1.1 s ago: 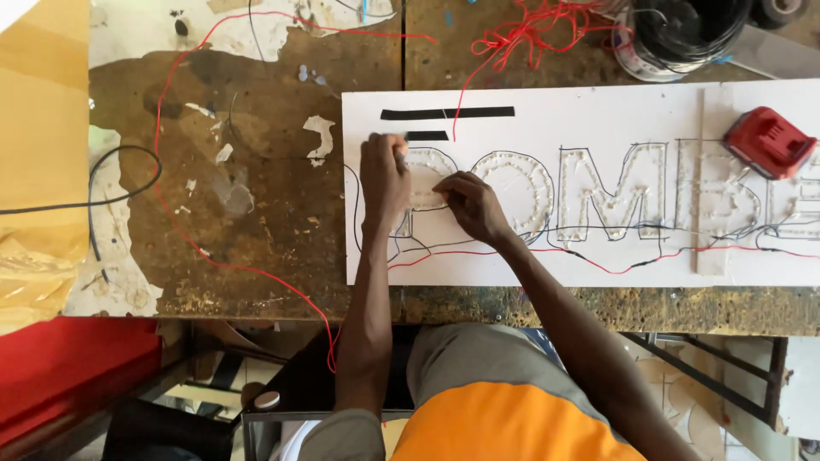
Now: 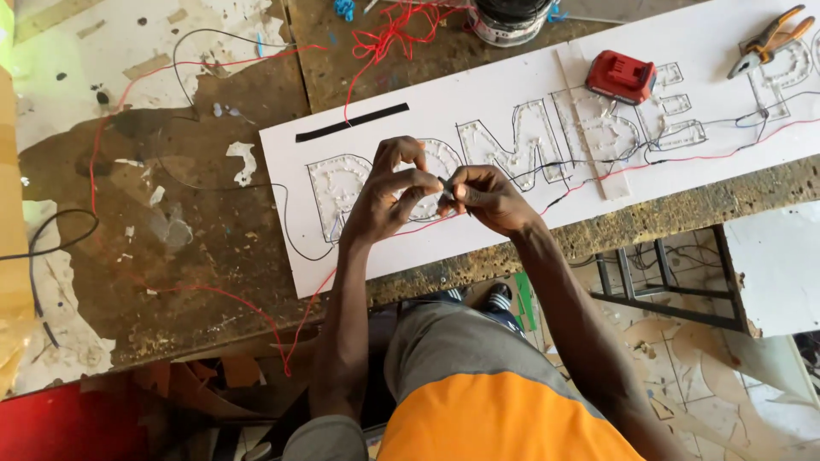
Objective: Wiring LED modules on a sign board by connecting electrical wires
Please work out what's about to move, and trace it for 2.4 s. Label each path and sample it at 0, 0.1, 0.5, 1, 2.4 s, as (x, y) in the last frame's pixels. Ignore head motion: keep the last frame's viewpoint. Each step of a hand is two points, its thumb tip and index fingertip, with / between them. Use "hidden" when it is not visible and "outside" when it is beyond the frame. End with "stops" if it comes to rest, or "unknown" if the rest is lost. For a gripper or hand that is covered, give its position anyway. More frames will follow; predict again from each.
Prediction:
short strip of black tape: (450, 191) (467, 190) (503, 194) (472, 208) (459, 201)
left hand: (437, 185)/(438, 190) (419, 168)/(422, 166) (454, 215)/(446, 206) (458, 205)/(452, 201) (446, 192)/(453, 189)
right hand: (452, 192)/(448, 195) (472, 187)/(469, 186) (504, 187)/(497, 189) (471, 201)/(466, 204) (456, 207)/(454, 223)

